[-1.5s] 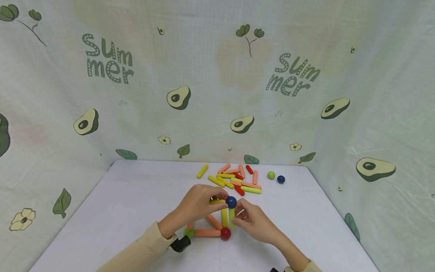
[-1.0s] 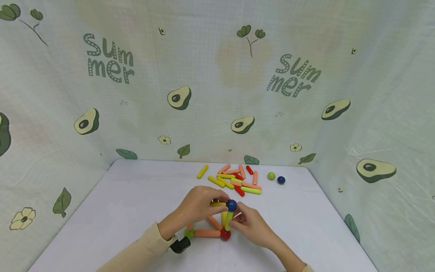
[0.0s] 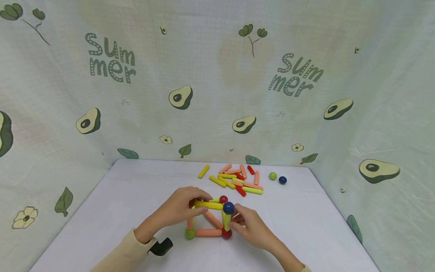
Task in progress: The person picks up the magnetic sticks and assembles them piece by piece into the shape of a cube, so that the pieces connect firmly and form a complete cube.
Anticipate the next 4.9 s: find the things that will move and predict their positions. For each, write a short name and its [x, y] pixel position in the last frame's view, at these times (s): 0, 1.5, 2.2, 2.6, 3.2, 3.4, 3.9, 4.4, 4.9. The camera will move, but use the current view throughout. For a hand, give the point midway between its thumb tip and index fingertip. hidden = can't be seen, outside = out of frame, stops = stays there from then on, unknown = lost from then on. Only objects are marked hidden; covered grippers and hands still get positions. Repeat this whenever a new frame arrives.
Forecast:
short red magnetic stick: [241, 191] [240, 190] [243, 199] [238, 211] [237, 224] [220, 229] [204, 220] stops
long yellow magnetic stick: [228, 184] [228, 184] [228, 193] stops
left hand: [210, 209] [200, 211] [198, 209] [198, 208] [197, 209] [199, 209] [199, 212] stops
right hand: [228, 225] [242, 195] [244, 202] [239, 214] [238, 229] [223, 234] [204, 224] [202, 221] [209, 225]

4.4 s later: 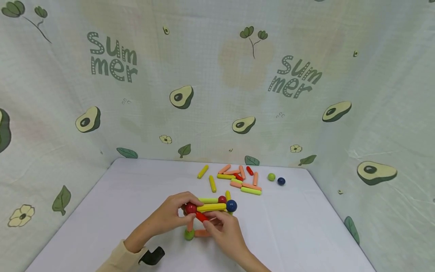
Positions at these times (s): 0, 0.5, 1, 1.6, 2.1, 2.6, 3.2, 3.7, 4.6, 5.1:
long yellow magnetic stick: [228, 196] [228, 196] [228, 196] [228, 195] [236, 211] [243, 218] [222, 229] [217, 226] [223, 226] [223, 230]
right hand: [202, 221] [208, 224] [240, 216] [230, 205] [238, 213] [244, 224] [222, 236] [216, 233] [222, 233] [220, 236]

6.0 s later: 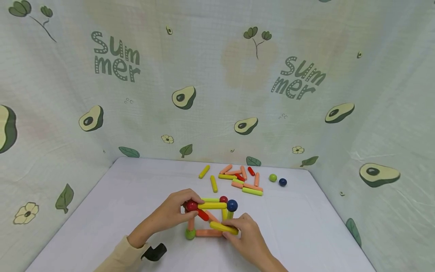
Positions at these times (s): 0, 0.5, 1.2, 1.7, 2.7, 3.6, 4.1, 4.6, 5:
magnetic stick and ball frame: [210, 218] [210, 216] [210, 215] [211, 215] [210, 216] [202, 208] [202, 208] [204, 210] [206, 210]
long lime green magnetic stick: [230, 215] [230, 215] [230, 215] [231, 213] [230, 222] [205, 221] [204, 223] [203, 226] [201, 227]
short red magnetic stick: [203, 215] [203, 215] [203, 215] [204, 215] [203, 214] [190, 196] [188, 198] hidden hidden
long yellow magnetic stick: [224, 228] [222, 229] [216, 226] [217, 224] [216, 223] [197, 212] [196, 213] [195, 214] hidden
left hand: [201, 212] [201, 212] [201, 212] [201, 212] [200, 213] [190, 190] [186, 192] [190, 199] [198, 214]
right hand: [222, 232] [219, 233] [215, 232] [215, 228] [227, 234] [203, 236] [220, 214] [224, 216] [226, 220]

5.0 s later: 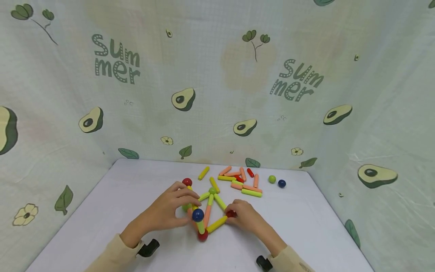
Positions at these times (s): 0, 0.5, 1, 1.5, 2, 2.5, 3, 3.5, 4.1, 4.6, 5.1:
long lime green magnetic stick: [200, 227] [194, 226] [185, 222] [183, 218] [184, 218] [184, 218] [184, 218] stops
long pink magnetic stick: [253, 188] [253, 188] [253, 188] [253, 188] [253, 188] [252, 188] [253, 184] [235, 193] [203, 205] stops
left hand: [197, 215] [196, 218] [190, 214] [188, 211] [187, 211] [187, 211] [188, 211] [188, 210] [189, 210] [195, 211] [196, 210]
right hand: [226, 221] [222, 231] [214, 233] [240, 211] [271, 189] [259, 192] [261, 190] [241, 199] [210, 211] [209, 211] [235, 200]

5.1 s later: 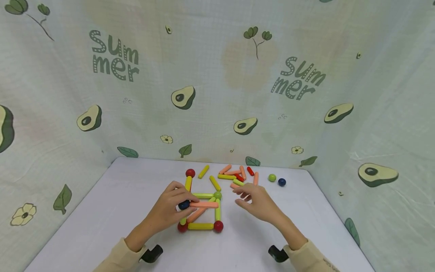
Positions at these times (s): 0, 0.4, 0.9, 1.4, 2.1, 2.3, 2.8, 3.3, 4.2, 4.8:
dark blue magnetic ball: [281, 182] [281, 182] [283, 182] [279, 184] [255, 189] [247, 194] [225, 205] stops
left hand: [197, 209] [197, 209] [197, 209] [198, 209] [197, 209] [198, 209] [198, 210] [198, 209] [218, 207] [219, 208]
right hand: [236, 200] [277, 184] [284, 185] [280, 185] [255, 193] [247, 197] [226, 209] [225, 208] [235, 201] [247, 196]

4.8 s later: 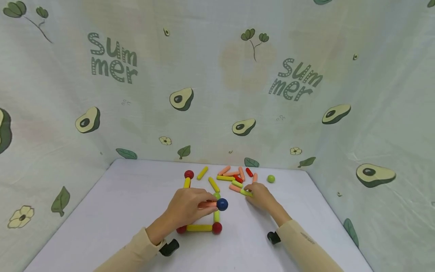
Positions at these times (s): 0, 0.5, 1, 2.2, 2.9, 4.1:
long pink magnetic stick: [207, 204] [206, 203] [206, 203] [205, 203] [204, 205] [199, 203]
long lime green magnetic stick: [248, 193] [239, 201] [240, 207] [221, 218] [216, 219] [217, 216]
short pink magnetic stick: [235, 188] [228, 198] [229, 209] stops
left hand: [217, 209] [216, 208] [216, 207] [215, 207] [213, 210] [192, 206]
right hand: [246, 197] [238, 205] [238, 211] [220, 217] [216, 218] [241, 191]

